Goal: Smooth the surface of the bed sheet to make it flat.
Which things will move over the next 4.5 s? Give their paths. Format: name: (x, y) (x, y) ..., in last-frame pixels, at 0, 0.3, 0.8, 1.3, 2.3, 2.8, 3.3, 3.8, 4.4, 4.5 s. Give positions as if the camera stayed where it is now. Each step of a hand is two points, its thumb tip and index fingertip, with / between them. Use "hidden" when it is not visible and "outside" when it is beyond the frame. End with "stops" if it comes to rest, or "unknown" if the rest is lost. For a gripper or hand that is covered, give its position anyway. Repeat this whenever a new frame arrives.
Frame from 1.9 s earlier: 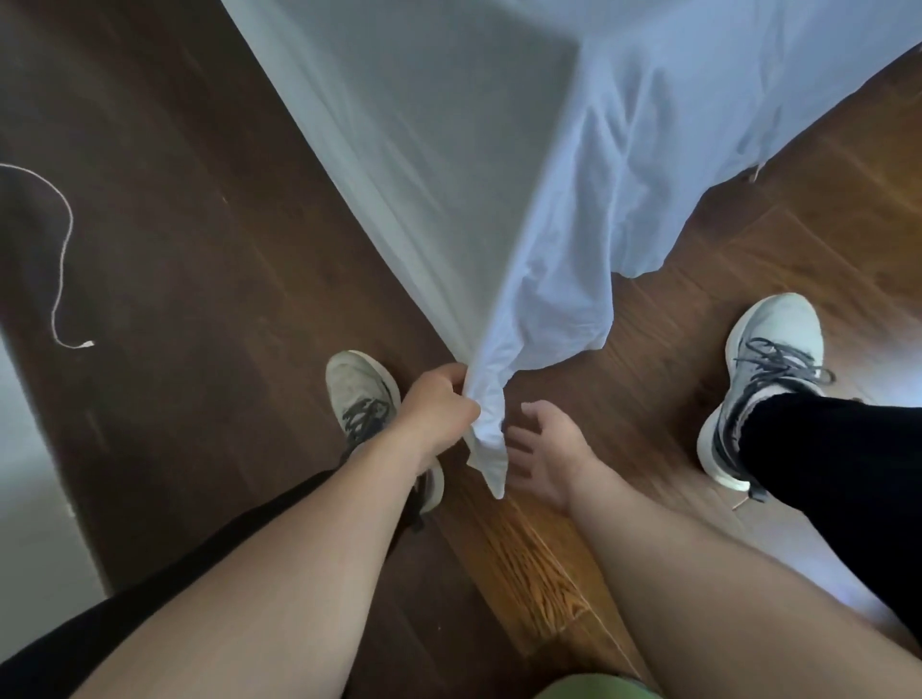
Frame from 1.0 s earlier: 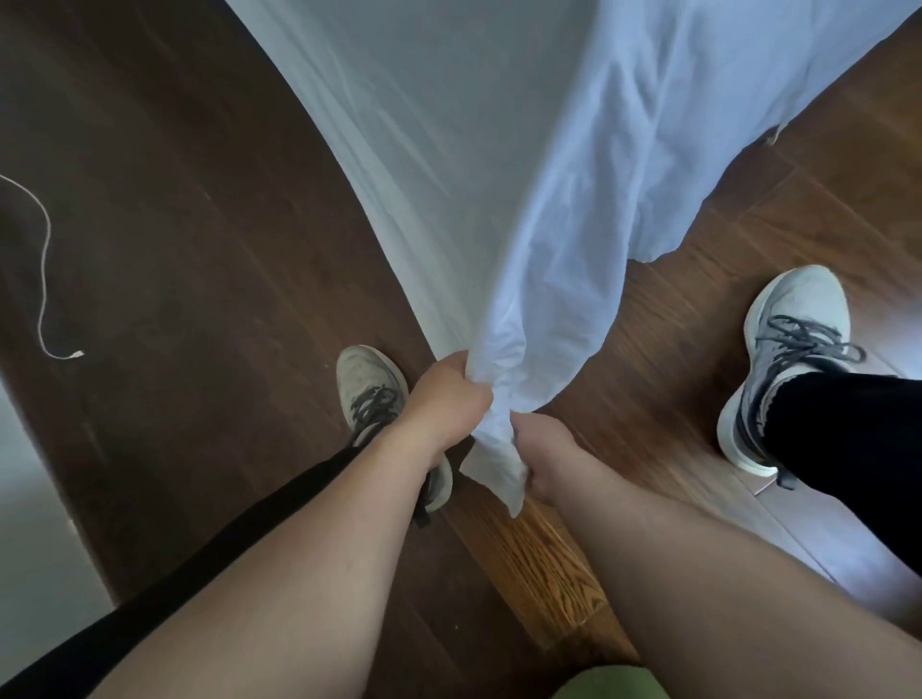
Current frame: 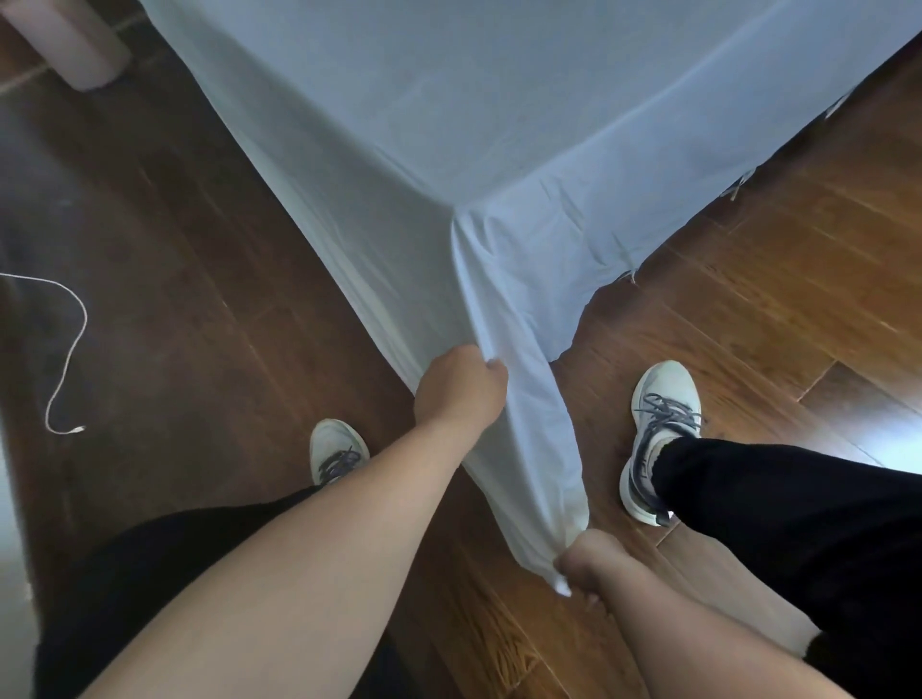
pale blue bed sheet: (504, 159) (501, 157) (501, 163) (504, 156) (494, 57) (482, 42) (490, 11) (517, 20) (514, 27) (508, 33)
left hand: (485, 357)/(481, 385) (476, 365)/(468, 393) (480, 361)/(470, 389) (545, 303)/(507, 356) (517, 288)/(511, 309) (478, 245)/(503, 134) (498, 130)/(508, 104) (503, 258)/(501, 270) (489, 230)/(484, 193) (491, 231)/(482, 175)
right hand: (568, 568)/(573, 573) (572, 526)/(571, 531) (595, 493)/(596, 486) (608, 528)/(607, 523) (526, 318)/(547, 339) (526, 359)/(540, 357) (534, 354)/(539, 356) (573, 320)/(584, 317) (605, 235)/(595, 232) (610, 231)/(595, 224)

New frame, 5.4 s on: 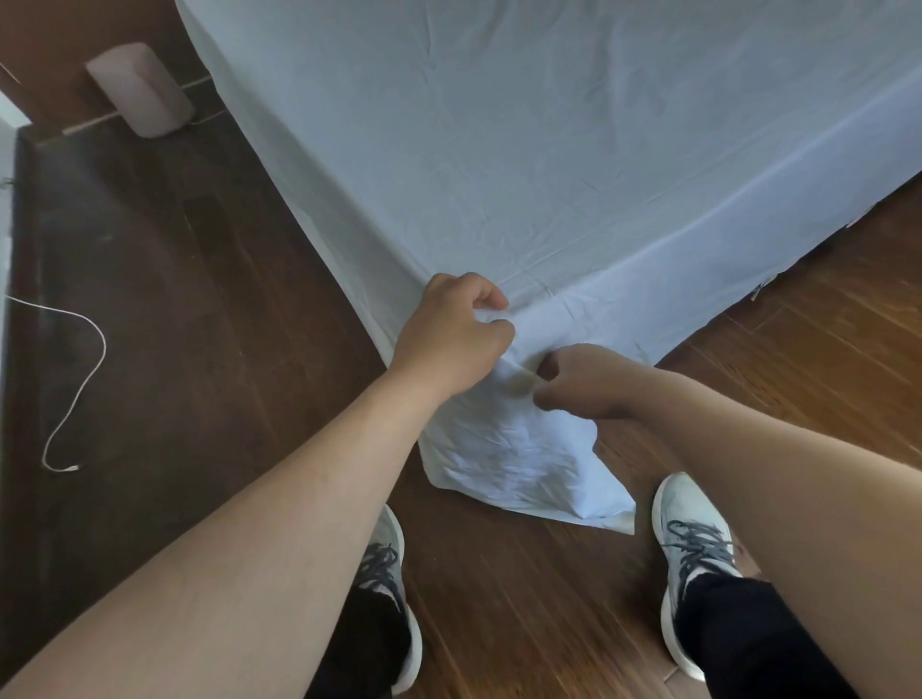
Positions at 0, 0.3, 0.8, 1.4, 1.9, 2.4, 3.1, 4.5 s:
pale blue bed sheet: (526, 180) (528, 182) (531, 189) (543, 182) (546, 183) (542, 200) (526, 204) (537, 197)
left hand: (495, 324)/(505, 300) (523, 332)/(500, 302) (519, 339)/(494, 303) (547, 337)/(486, 329) (529, 357)/(478, 328) (510, 379)/(455, 320) (530, 419)/(481, 393) (520, 426)/(543, 419)
right hand: (541, 398)/(550, 400) (508, 429)/(535, 410) (554, 436)/(566, 452) (589, 406)/(605, 417) (607, 485)/(592, 465) (545, 505)/(510, 441) (525, 498)/(517, 478) (603, 386)/(581, 393)

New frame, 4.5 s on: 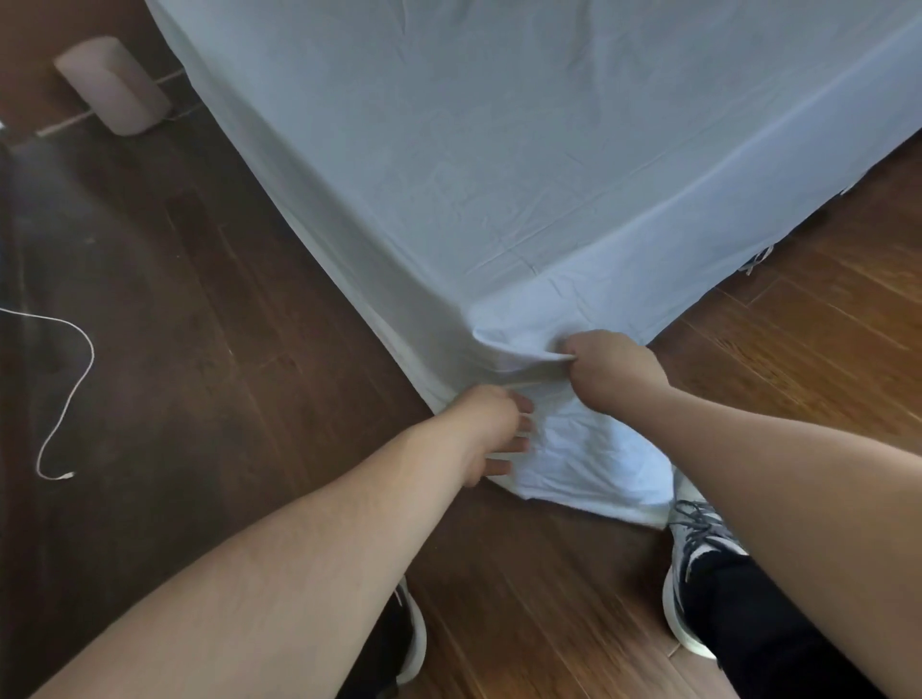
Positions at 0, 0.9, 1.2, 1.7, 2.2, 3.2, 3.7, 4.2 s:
pale blue bed sheet: (519, 173) (514, 195) (516, 192) (525, 179) (516, 165) (470, 150) (458, 164) (457, 172)
left hand: (511, 412)/(535, 404) (432, 342)/(469, 357) (455, 359)/(477, 342) (439, 335)/(457, 314) (429, 350)/(430, 355) (395, 304)/(426, 311) (378, 257)/(412, 263) (355, 251)/(394, 263)
right hand: (595, 366)/(573, 375) (555, 316)/(521, 365) (554, 308)/(526, 338) (699, 244)/(643, 249) (697, 261)/(676, 275) (447, 317)/(472, 266) (450, 305)/(471, 269) (451, 311)/(470, 273)

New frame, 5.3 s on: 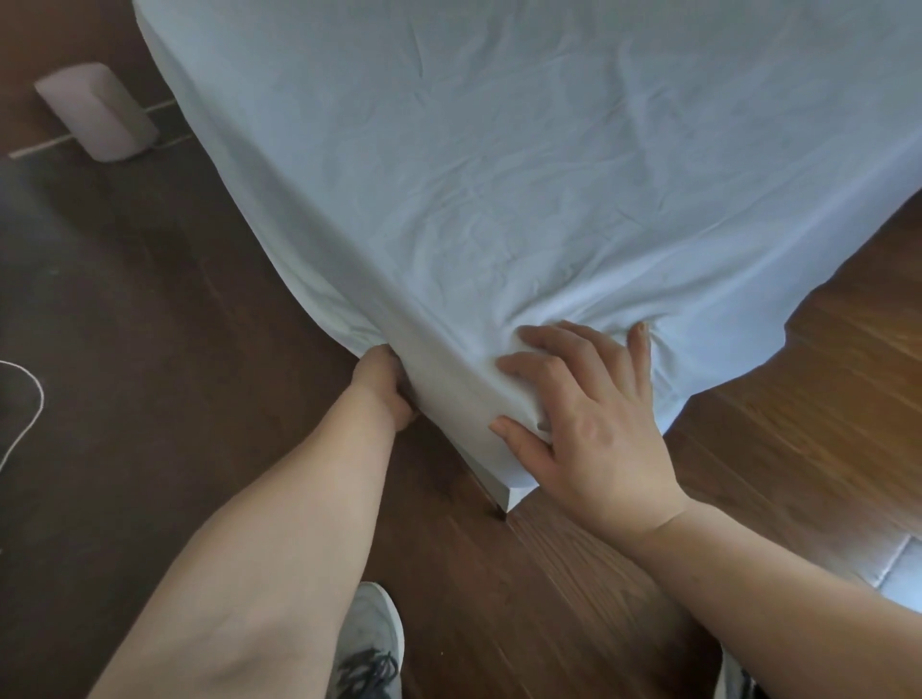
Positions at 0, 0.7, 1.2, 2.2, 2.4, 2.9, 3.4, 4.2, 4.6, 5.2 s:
pale blue bed sheet: (526, 195) (651, 116) (760, 82) (721, 91) (736, 84) (657, 145) (612, 186) (636, 188) (594, 189) (596, 205)
left hand: (416, 347)/(430, 344) (356, 260)/(325, 253) (617, 379)/(696, 287) (635, 451)/(635, 410) (627, 441)/(617, 436) (660, 447)/(671, 427) (690, 409)/(685, 394) (680, 391)/(682, 381) (700, 479)/(695, 460) (672, 425)/(676, 402)
right hand: (499, 414)/(516, 362) (513, 425)/(515, 359) (731, 467)/(741, 489) (823, 430)/(809, 425) (846, 455)/(821, 446) (742, 409)/(742, 360) (664, 393)/(671, 372) (682, 385)/(688, 360) (700, 362)/(691, 359) (675, 380)/(670, 355)

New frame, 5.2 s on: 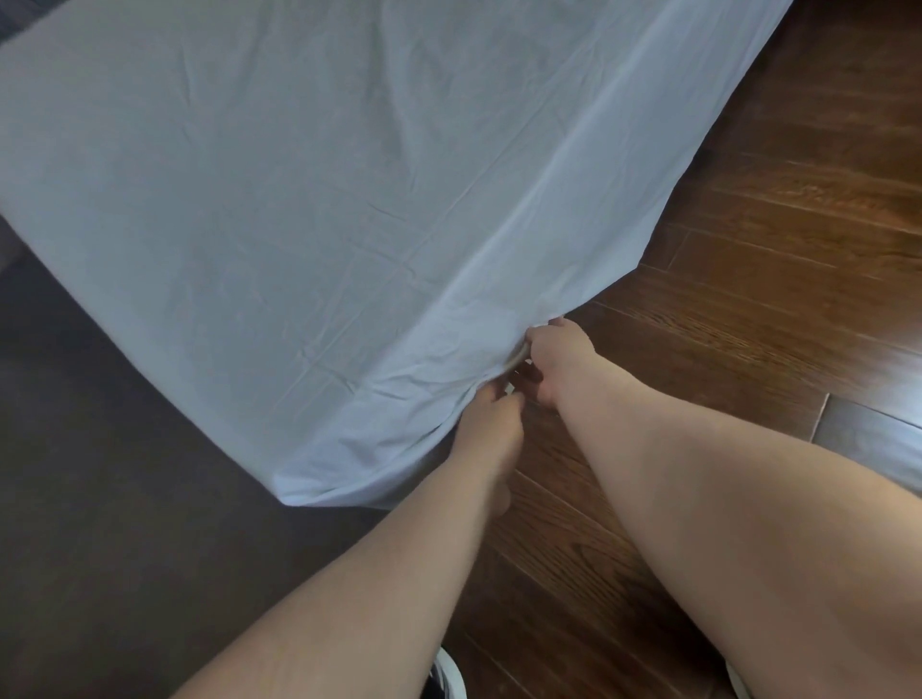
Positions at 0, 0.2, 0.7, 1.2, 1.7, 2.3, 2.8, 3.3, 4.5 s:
pale blue bed sheet: (360, 202) (361, 210) (372, 249) (362, 250) (349, 199) (267, 53) (173, 32) (169, 38) outside
left hand: (519, 398)/(524, 369) (503, 369)/(514, 371) (486, 397)/(480, 380) (482, 396)/(489, 380) (533, 432)/(546, 438) (372, 424)/(342, 322) (137, 309)/(151, 334) (157, 162)/(146, 126) (258, 433)/(268, 350)
right hand: (530, 340)/(524, 315) (534, 340)/(534, 337) (549, 296)/(526, 312) (536, 301)/(529, 302) (534, 372)/(530, 366) (333, 305)/(354, 234) (271, 322)/(328, 323) (96, 207)/(146, 154) (264, 431)/(331, 338)

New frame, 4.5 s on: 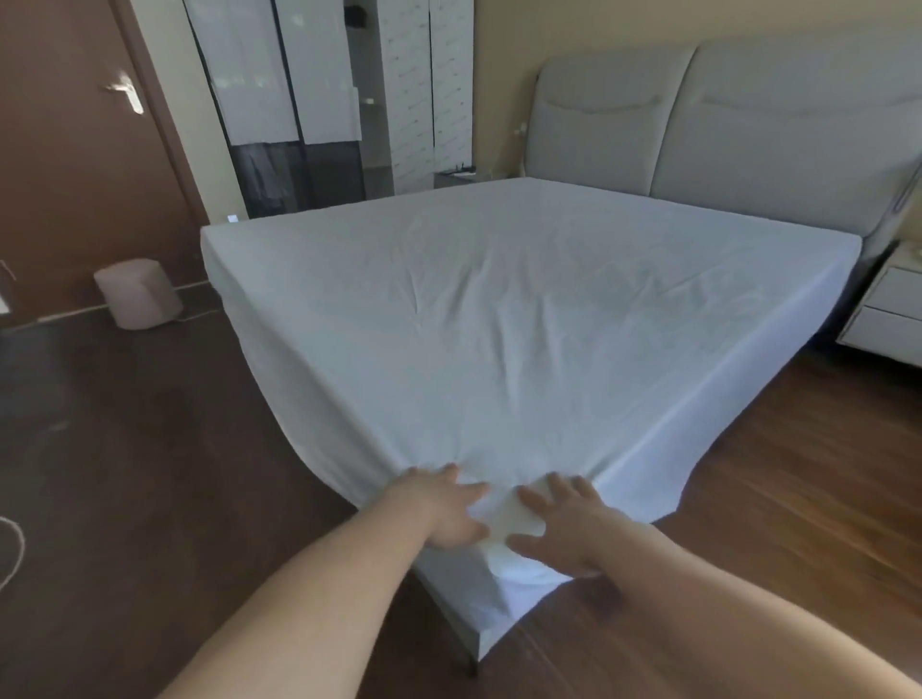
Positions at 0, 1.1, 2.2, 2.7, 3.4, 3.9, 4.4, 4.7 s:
pale blue bed sheet: (519, 331) (524, 314) (524, 314) (524, 314) (432, 319) (390, 254) (348, 158) (348, 158)
left hand: (489, 526)/(486, 480) (371, 434)/(375, 391) (347, 202)/(363, 211) (333, 282)/(361, 278) (297, 296)/(321, 288) (224, 257)/(242, 265) (209, 156)/(227, 168) (229, 173)/(246, 182)
right hand: (499, 526)/(516, 486) (456, 474)/(465, 433) (415, 202)/(438, 212) (337, 305)/(370, 318) (305, 305)/(329, 309) (230, 270)/(245, 284) (239, 163)/(261, 173) (247, 182)/(268, 193)

